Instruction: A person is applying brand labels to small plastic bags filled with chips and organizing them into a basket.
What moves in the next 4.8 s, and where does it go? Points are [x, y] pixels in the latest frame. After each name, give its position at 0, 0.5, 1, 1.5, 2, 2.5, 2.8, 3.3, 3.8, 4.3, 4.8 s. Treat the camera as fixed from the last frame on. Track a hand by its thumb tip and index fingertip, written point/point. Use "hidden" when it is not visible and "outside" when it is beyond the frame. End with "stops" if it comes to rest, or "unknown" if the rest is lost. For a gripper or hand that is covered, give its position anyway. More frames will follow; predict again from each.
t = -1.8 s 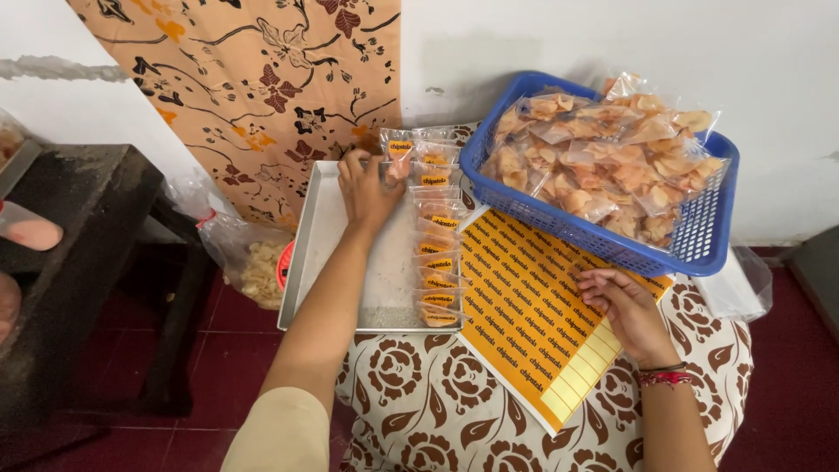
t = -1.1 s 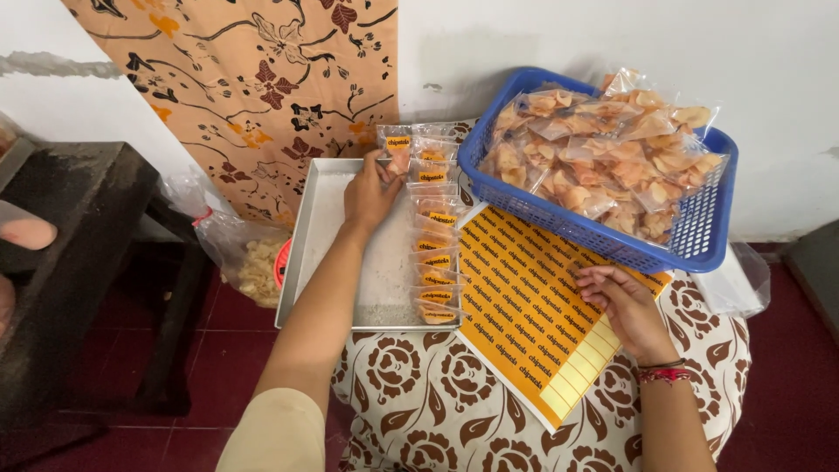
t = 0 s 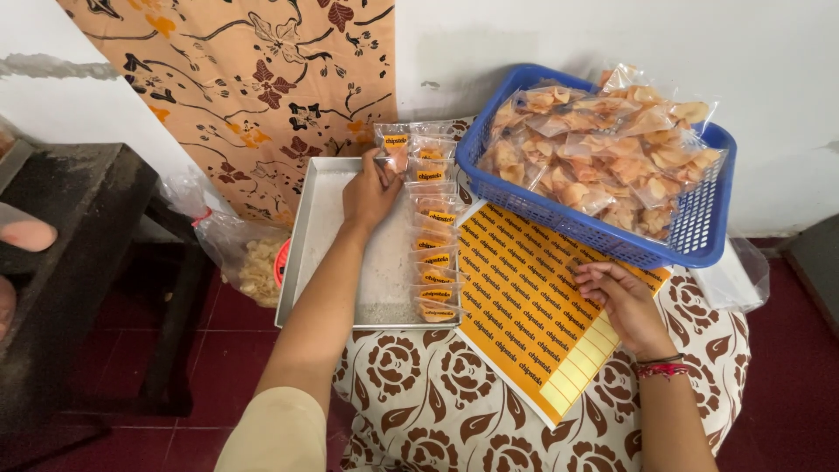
left hand: [403, 179]/[380, 153] [404, 182]/[378, 161] [399, 181]/[377, 161] [400, 180]/[378, 154] [393, 177]/[368, 144] [386, 173]/[383, 156] [403, 204]/[401, 173] [414, 212]/[411, 174] [417, 213]/[409, 184] [413, 208]/[406, 182] [401, 208]/[406, 174]
right hand: [597, 273]/[580, 266] [596, 273]/[580, 267] [597, 273]/[580, 266] [596, 273]/[580, 266] [597, 273]/[580, 266] [569, 284]/[562, 273] [516, 244]/[496, 216] [471, 246]/[464, 201] [472, 257]/[458, 213] [482, 250]/[460, 214] [483, 255]/[457, 218]

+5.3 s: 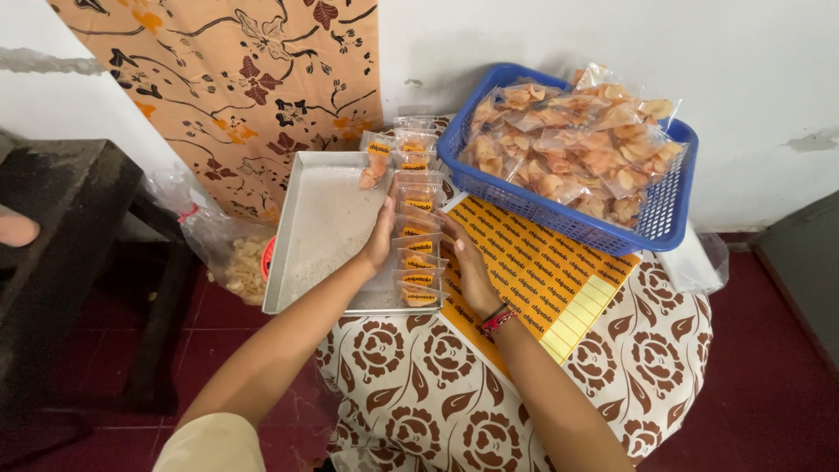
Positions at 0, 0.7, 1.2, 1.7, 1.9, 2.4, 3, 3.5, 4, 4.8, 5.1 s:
left hand: [387, 199]/[397, 175] [379, 178]/[399, 182] [387, 178]/[398, 183] [379, 179]/[350, 154] [386, 184]/[365, 173] [387, 173]/[364, 154] [386, 241]/[351, 223] [605, 319]/[614, 292] [611, 326]/[610, 275] [617, 334]/[611, 283] [618, 341]/[614, 288]
right hand: [462, 240]/[437, 209] [463, 239]/[438, 211] [468, 238]/[438, 210] [468, 240]/[438, 213] [469, 240]/[440, 214] [464, 235]/[437, 212] [501, 223]/[475, 202] [700, 275]/[677, 282] [678, 268]/[681, 267] [668, 263]/[690, 236] [686, 271]/[688, 237]

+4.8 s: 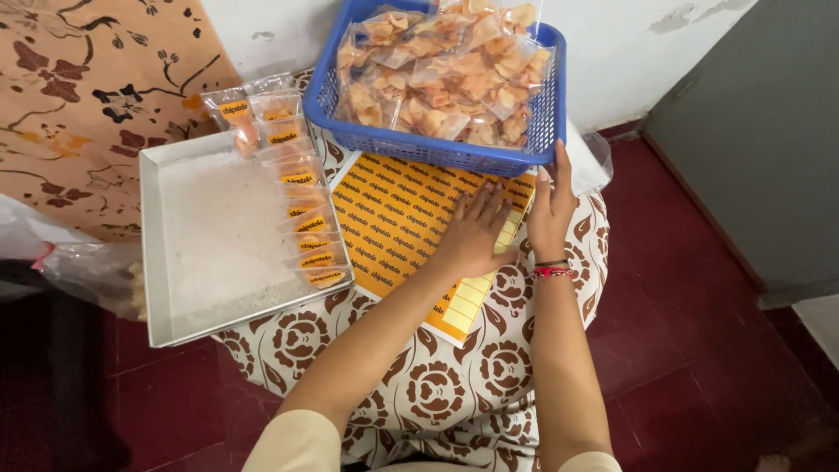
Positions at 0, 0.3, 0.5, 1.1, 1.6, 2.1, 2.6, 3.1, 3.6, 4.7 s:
left hand: [522, 251]/[509, 203] [523, 257]/[512, 207] [525, 258]/[512, 208] [505, 237]/[518, 221] [518, 272]/[508, 222] [519, 270]/[505, 220] [514, 253]/[507, 220] [524, 258]/[514, 220] [523, 250]/[519, 227] [519, 242]/[515, 213]
right hand: [548, 171]/[562, 139] [564, 174]/[561, 141] [573, 175]/[560, 138] [608, 183]/[606, 154] [572, 181]/[574, 168] [549, 180]/[570, 172] [550, 183]/[564, 177] [548, 186]/[562, 178] [545, 187]/[565, 181] [512, 225]/[506, 219]

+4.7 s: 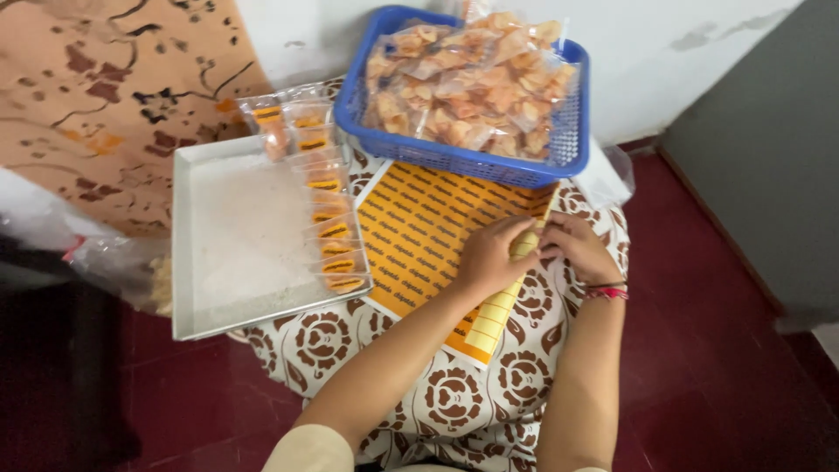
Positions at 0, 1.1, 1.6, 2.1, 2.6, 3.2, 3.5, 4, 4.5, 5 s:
left hand: [542, 253]/[538, 224] [536, 230]/[541, 212] [539, 232]/[542, 207] [537, 227]/[543, 210] [534, 225]/[543, 212] [538, 225]/[542, 214] [537, 225]/[541, 213] [538, 226]/[542, 216] [538, 230]/[544, 216] [538, 234]/[542, 218]
right hand: [535, 235]/[529, 229] [542, 227]/[535, 224] [544, 228]/[541, 227] [546, 228]/[540, 224] [540, 223]/[536, 222] [542, 223]/[537, 222] stops

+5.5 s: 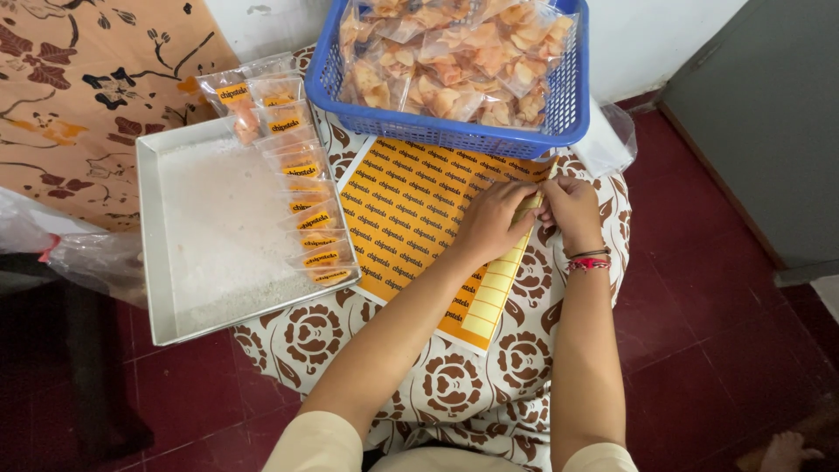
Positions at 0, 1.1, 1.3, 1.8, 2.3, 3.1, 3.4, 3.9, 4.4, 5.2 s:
left hand: [535, 209]/[538, 191] [536, 208]/[534, 182] [535, 209]/[532, 181] [535, 208]/[531, 181] [535, 210]/[528, 181] [535, 211]/[530, 178] [533, 205]/[523, 179] [529, 210]/[521, 189] [528, 215]/[515, 181] [528, 214]/[525, 196]
right hand: [544, 188]/[539, 197] [539, 174]/[551, 182] [537, 173]/[552, 182] [534, 172]/[554, 180] [532, 173]/[556, 178] [535, 170]/[555, 179] [544, 166]/[561, 176] [539, 175]/[547, 192] [547, 190]/[547, 190] [573, 173]/[569, 180]

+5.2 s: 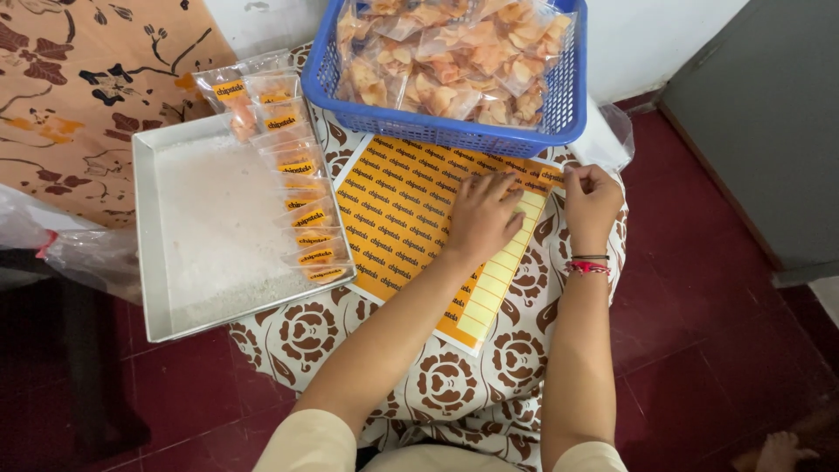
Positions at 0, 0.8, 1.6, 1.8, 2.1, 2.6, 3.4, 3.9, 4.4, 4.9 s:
orange brand sticker: [552, 176] [550, 176] [572, 168] [592, 164] [585, 158] [459, 89] outside [486, 138] [477, 140] [453, 165]
small clear chip bag: hidden hidden hidden hidden hidden hidden [459, 24] [476, 207] [465, 194] [446, 181]
left hand: [525, 213]/[522, 195] [503, 207]/[512, 198] [506, 207]/[520, 196] [525, 226]/[533, 206] [524, 222]/[525, 208] [523, 217]/[514, 213] [517, 199]/[525, 188] [445, 150]/[486, 178] [461, 192]/[464, 177] [440, 177]/[442, 166]
right hand: [570, 171]/[566, 178] [568, 171]/[564, 179] [592, 166]/[586, 173] [615, 162]/[610, 170] [607, 157]/[601, 164] [469, 102]/[471, 89] [445, 34]/outside [495, 169]/[497, 133] [490, 151]/[490, 137] [466, 159]/[464, 161]

